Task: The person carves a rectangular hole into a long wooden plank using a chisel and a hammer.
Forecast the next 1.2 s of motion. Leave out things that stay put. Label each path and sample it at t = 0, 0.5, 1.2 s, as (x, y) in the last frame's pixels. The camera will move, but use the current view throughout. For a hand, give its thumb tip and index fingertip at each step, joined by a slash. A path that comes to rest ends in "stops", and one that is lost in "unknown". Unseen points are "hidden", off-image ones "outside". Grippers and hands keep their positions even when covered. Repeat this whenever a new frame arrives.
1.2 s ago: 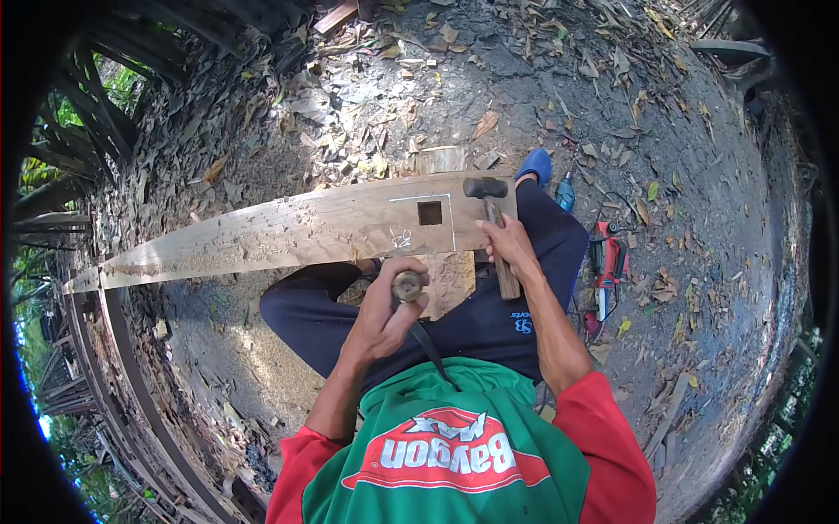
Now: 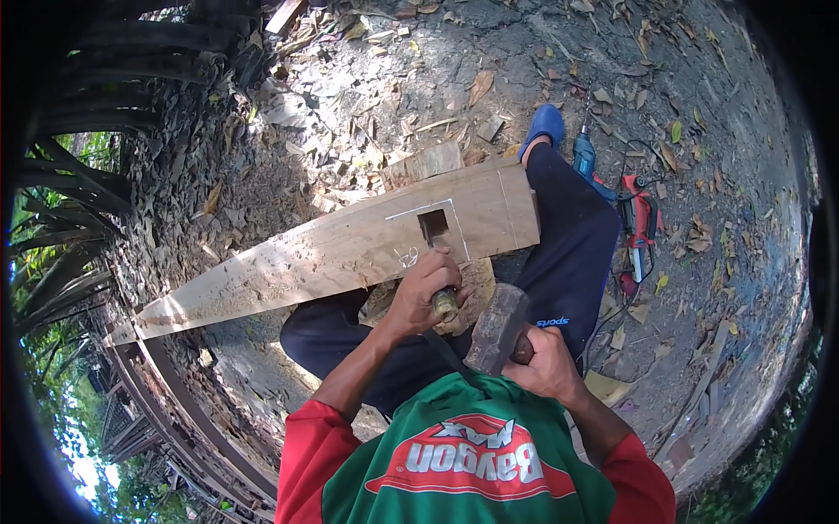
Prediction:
small sledgehammer with wooden handle: (505, 335) (458, 366) (458, 403)
right hand: (497, 361)/(502, 337) (480, 379)/(479, 348) (474, 399)/(474, 379)

